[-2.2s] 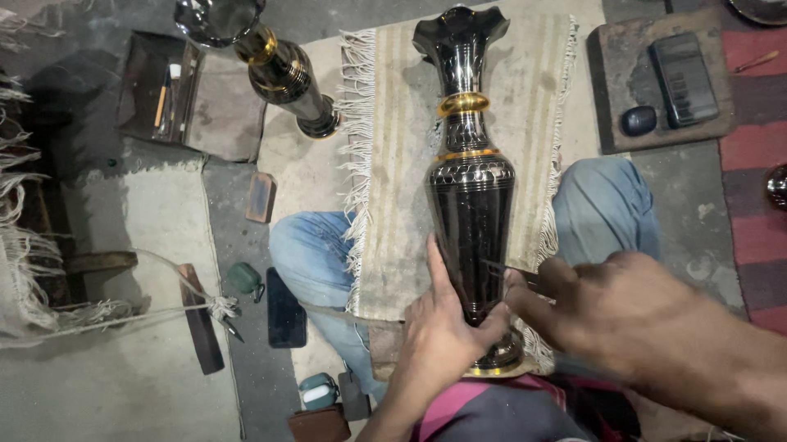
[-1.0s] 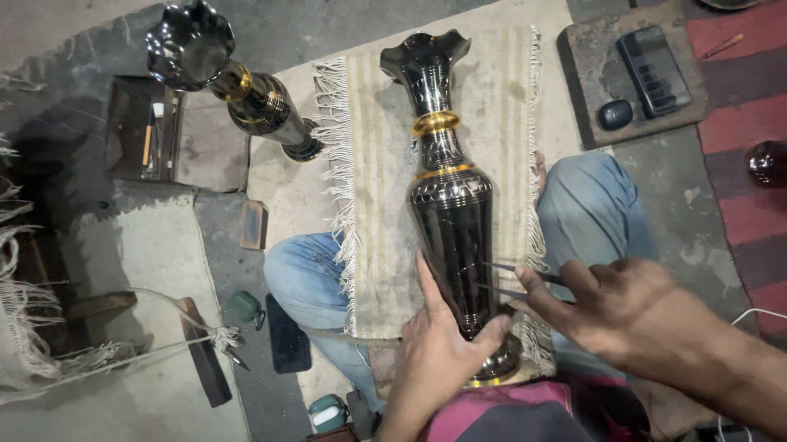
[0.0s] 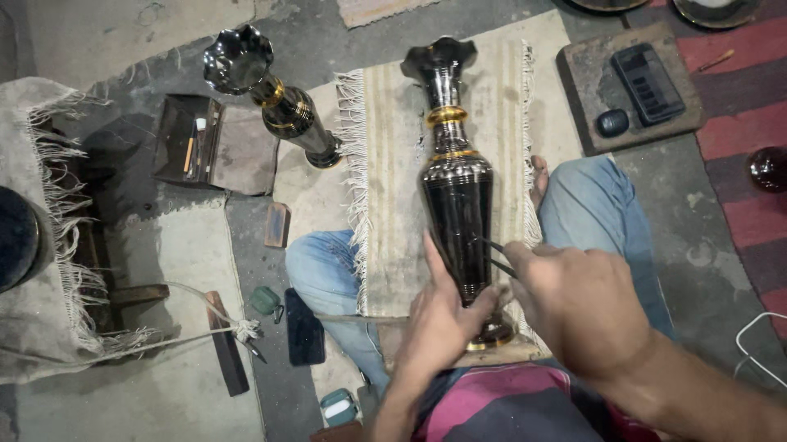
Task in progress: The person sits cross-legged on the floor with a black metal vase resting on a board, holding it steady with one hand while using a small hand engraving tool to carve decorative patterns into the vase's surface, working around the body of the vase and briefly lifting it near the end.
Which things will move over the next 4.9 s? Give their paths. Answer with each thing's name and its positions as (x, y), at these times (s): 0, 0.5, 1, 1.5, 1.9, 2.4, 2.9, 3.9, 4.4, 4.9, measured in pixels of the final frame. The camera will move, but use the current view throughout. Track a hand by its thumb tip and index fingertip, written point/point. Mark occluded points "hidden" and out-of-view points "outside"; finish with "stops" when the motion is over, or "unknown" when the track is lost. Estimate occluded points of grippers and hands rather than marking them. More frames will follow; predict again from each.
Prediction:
black metal vase with gold bands: (457, 196) (467, 197) (457, 201) (446, 207) (442, 204) (440, 208) (444, 209) (448, 209) (455, 206) (455, 205)
two-pronged metal divider tool: (507, 260) (512, 275) (531, 291) (520, 281) (554, 268) (544, 299) (537, 302) (517, 288) (507, 285) (513, 282)
left hand: (498, 291)/(417, 231) (505, 300)/(421, 234) (504, 313)/(414, 241) (474, 315)/(433, 245) (485, 295)/(404, 246) (486, 295)/(402, 244) (487, 336)/(473, 281) (481, 328)/(435, 263) (485, 322)/(477, 259) (491, 315)/(432, 238)
right hand: (517, 288)/(516, 256) (526, 330)/(505, 284) (573, 327)/(519, 294) (561, 302)/(535, 293) (552, 281)/(546, 250) (536, 310)/(536, 277) (530, 314)/(527, 281) (529, 310)/(528, 281) (556, 348)/(523, 307) (559, 343)/(511, 287)

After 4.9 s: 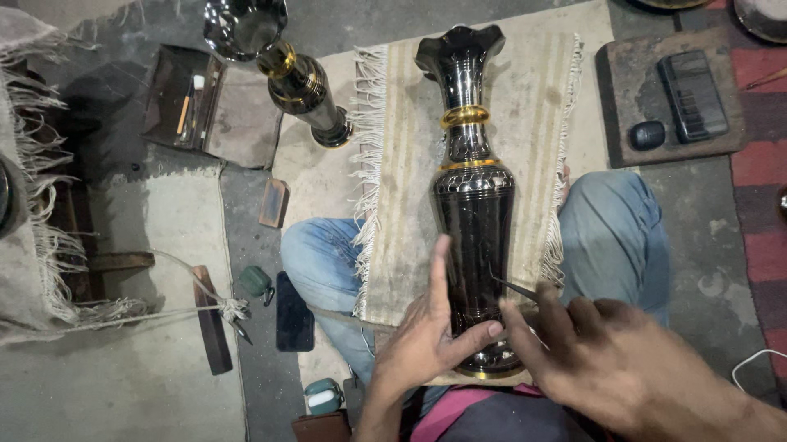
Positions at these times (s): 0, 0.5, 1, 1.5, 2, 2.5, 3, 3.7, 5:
two-pronged metal divider tool: (524, 293) (531, 288) (539, 281) (546, 275) (522, 278) (528, 287) (534, 296) (502, 277) (536, 259)
left hand: (499, 328)/(443, 237) (508, 300)/(429, 241) (521, 322)/(434, 243) (524, 341)/(428, 239) (518, 319)/(422, 229) (504, 308)/(469, 231) (522, 334)/(428, 236) (502, 332)/(423, 236) (521, 327)/(425, 233)
right hand: (565, 363)/(522, 300) (553, 331)/(521, 293) (553, 300)/(549, 290) (562, 308)/(539, 257) (531, 295)/(532, 284) (509, 309)/(504, 270) (581, 357)/(535, 307) (564, 310)/(530, 292) (558, 284)/(527, 247)

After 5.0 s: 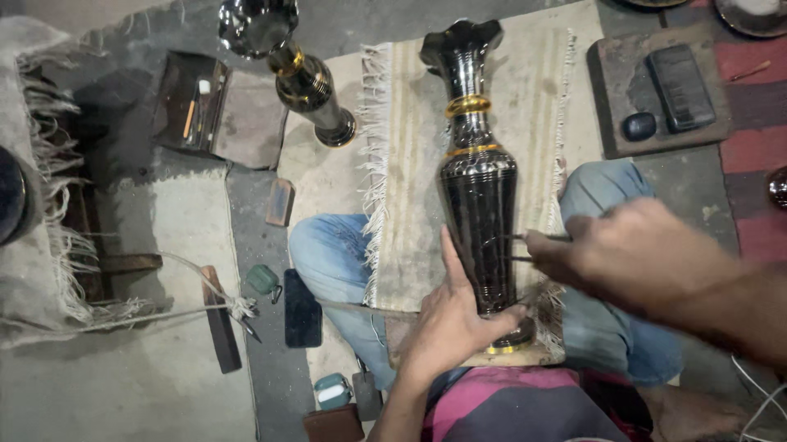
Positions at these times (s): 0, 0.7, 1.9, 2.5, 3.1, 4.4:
two-pronged metal divider tool: (536, 248) (562, 284) (552, 302) (557, 309) (509, 257) (550, 285)
left hand: (524, 315)/(427, 228) (500, 288)/(423, 236) (506, 335)/(491, 276) (511, 340)/(496, 279) (517, 334)/(467, 259) (517, 310)/(462, 220)
right hand: (559, 271)/(527, 237) (548, 301)/(563, 261) (545, 315)/(547, 285) (548, 317)/(547, 285) (556, 321)/(526, 260) (599, 329)/(542, 299)

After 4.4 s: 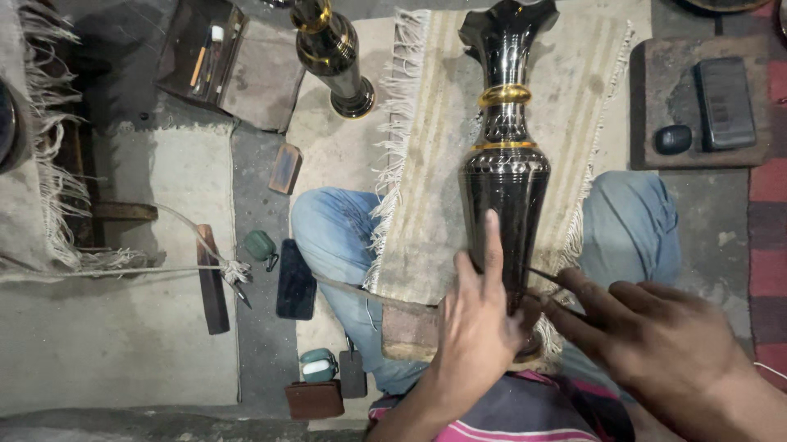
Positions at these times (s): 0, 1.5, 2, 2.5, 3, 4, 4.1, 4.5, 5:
two-pronged metal divider tool: (559, 291) (569, 289) (573, 278) (578, 266) (546, 275) (556, 285) (557, 286) (560, 290) (548, 288)
left hand: (523, 313)/(482, 213) (541, 318)/(451, 224) (532, 321)/(450, 225) (536, 315)/(452, 227) (535, 323)/(445, 218) (504, 298)/(468, 220) (506, 314)/(454, 224) (519, 340)/(455, 229) (501, 332)/(441, 229)
right hand: (604, 342)/(549, 304) (611, 327)/(554, 268) (558, 312)/(559, 306) (607, 306)/(561, 251) (561, 312)/(570, 287) (503, 330)/(503, 280) (521, 348)/(516, 296) (625, 348)/(563, 303) (592, 318)/(541, 296)

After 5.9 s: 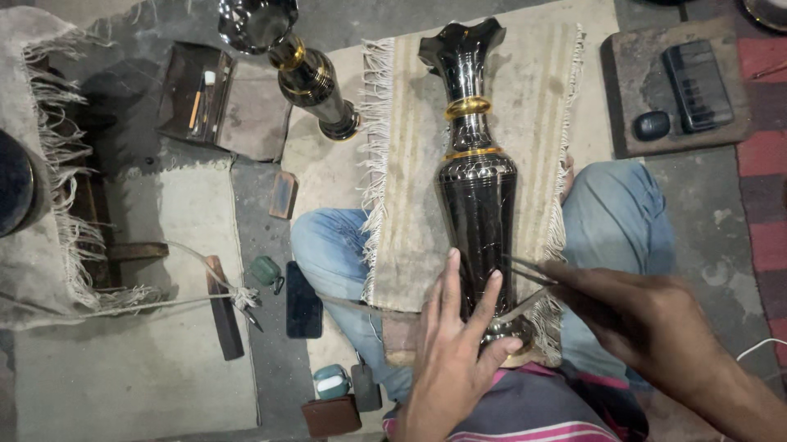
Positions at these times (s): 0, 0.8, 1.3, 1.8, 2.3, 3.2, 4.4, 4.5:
two-pronged metal divider tool: (556, 282) (558, 285) (556, 284) (504, 274) (517, 272) (544, 268) (549, 278) (549, 278)
left hand: (522, 343)/(499, 272) (535, 346)/(503, 270) (538, 347)/(504, 271) (451, 293)/(408, 253) (435, 284)/(405, 243) (525, 332)/(507, 276) (540, 346)/(506, 276) (541, 346)/(506, 276)
right hand: (578, 312)/(552, 263) (568, 310)/(553, 270) (568, 312)/(547, 266) (563, 324)/(530, 287) (510, 290)/(517, 293) (569, 304)/(539, 257) (575, 315)/(546, 269) (572, 314)/(545, 270)

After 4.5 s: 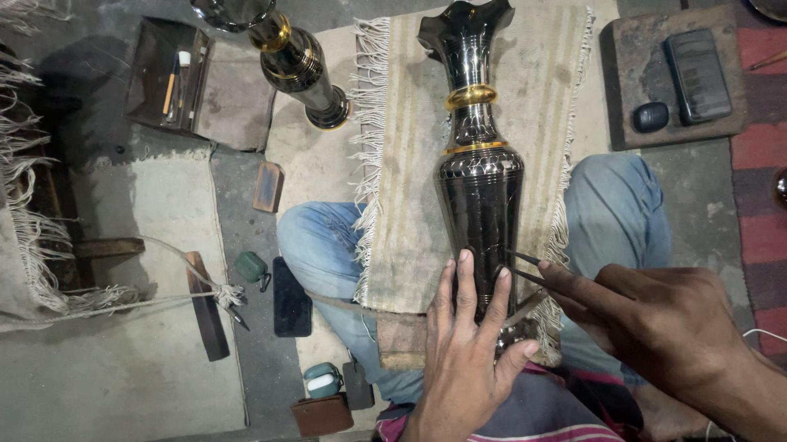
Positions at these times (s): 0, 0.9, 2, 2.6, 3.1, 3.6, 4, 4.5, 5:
black metal vase with gold bands: (481, 188) (485, 187) (492, 182) (489, 180) (482, 176) (462, 190) (450, 194) stops
two-pronged metal divider tool: (547, 274) (545, 275) hidden hidden (546, 252) (671, 263) (680, 253) (660, 266) (660, 266)
left hand: (539, 345)/(503, 272) (544, 347)/(509, 273) (498, 327)/(435, 270) (491, 319)/(439, 267) (488, 313)/(440, 262) (515, 254)/(424, 184) (267, 266)/(246, 253) (336, 345)/(327, 334) (483, 300)/(487, 275)
right hand: (570, 311)/(544, 266) (582, 316)/(547, 270) (510, 291)/(521, 291) (514, 272)/(519, 276) (560, 272)/(539, 238) (604, 262)/(627, 237) (657, 239)/(684, 229) (668, 251)/(672, 239) (510, 281)/(560, 204)

